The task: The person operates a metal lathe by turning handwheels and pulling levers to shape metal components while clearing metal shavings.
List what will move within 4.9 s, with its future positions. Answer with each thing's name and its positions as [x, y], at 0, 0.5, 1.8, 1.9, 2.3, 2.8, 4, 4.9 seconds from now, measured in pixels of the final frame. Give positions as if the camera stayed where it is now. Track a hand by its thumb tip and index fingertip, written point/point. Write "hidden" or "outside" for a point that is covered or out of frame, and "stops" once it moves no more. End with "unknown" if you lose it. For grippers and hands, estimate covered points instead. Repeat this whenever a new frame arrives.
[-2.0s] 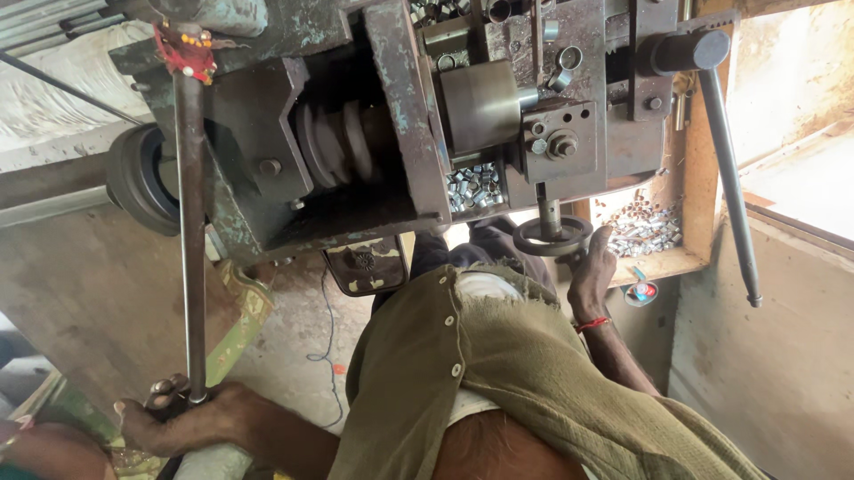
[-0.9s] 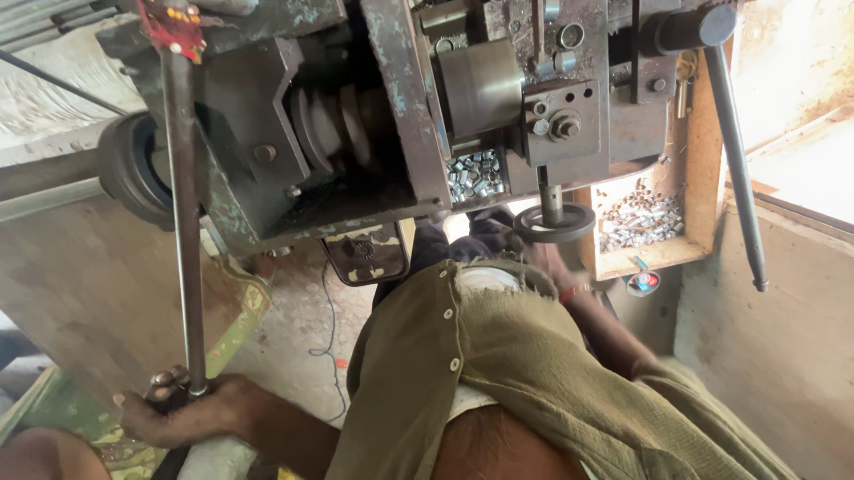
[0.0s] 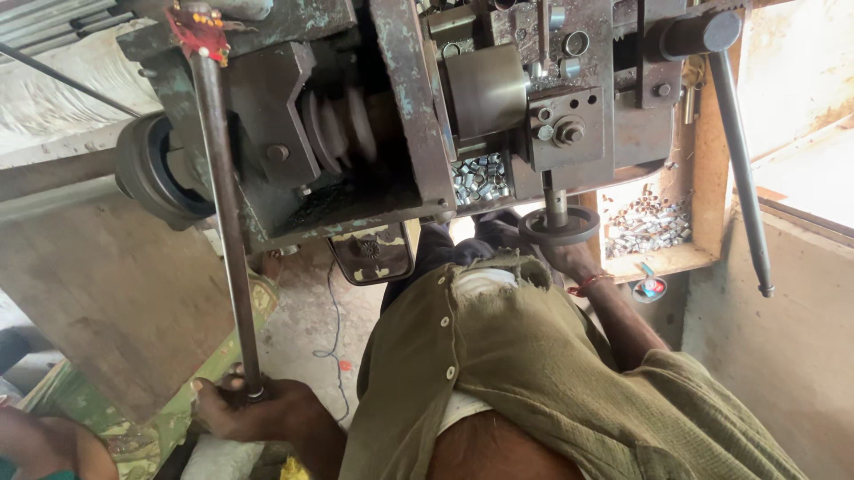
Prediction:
long steel lever with red cloth: [229, 224] [233, 229] [227, 223] [219, 221] [212, 226] [195, 228] [191, 224] [192, 214]
left hand: [228, 372]/[201, 380] [216, 392]/[228, 385] [237, 368]/[204, 384] [209, 369]/[177, 384] [191, 400]/[151, 400] [147, 404]/[132, 393] [124, 402]/[147, 394] [166, 391]/[138, 389]
right hand: [532, 232]/[530, 231] [525, 234]/[535, 236] [533, 230]/[521, 225] [533, 231]/[520, 226] [525, 238]/[514, 226] [550, 229]/[546, 225] [623, 211]/[591, 247] [526, 231]/[518, 230]

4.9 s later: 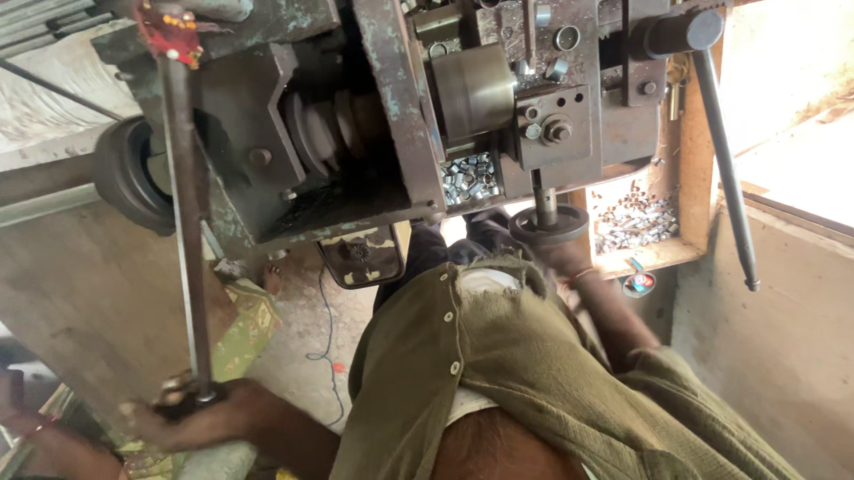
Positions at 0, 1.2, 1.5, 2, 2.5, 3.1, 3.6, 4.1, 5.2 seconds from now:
left hand: [168, 408]/[139, 407] [110, 418]/[130, 409] [112, 418]/[129, 408] [116, 413]/[138, 404] [125, 429]/[133, 414] [127, 424]/[147, 416] [117, 421]/[140, 414] [118, 416]/[141, 410] [128, 412]/[144, 402]
right hand: [526, 232]/[519, 230] [604, 218]/[573, 247] [610, 214]/[583, 251] [519, 234]/[516, 238] [530, 229]/[523, 226] [550, 257]/[541, 252] [538, 249]/[530, 248] [612, 219]/[576, 248] [576, 233]/[566, 236]

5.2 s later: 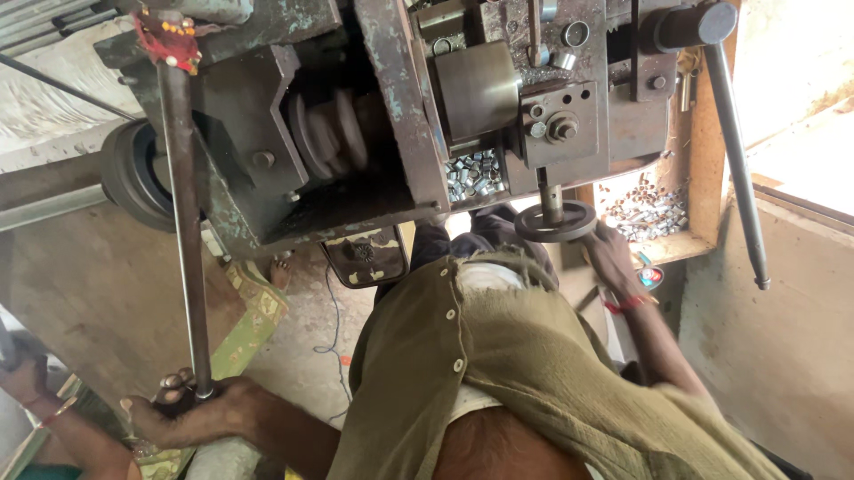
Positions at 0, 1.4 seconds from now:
left hand: [127, 410]/[143, 401] [105, 420]/[126, 408]
right hand: [577, 234]/[567, 237] [604, 218]/[568, 240]

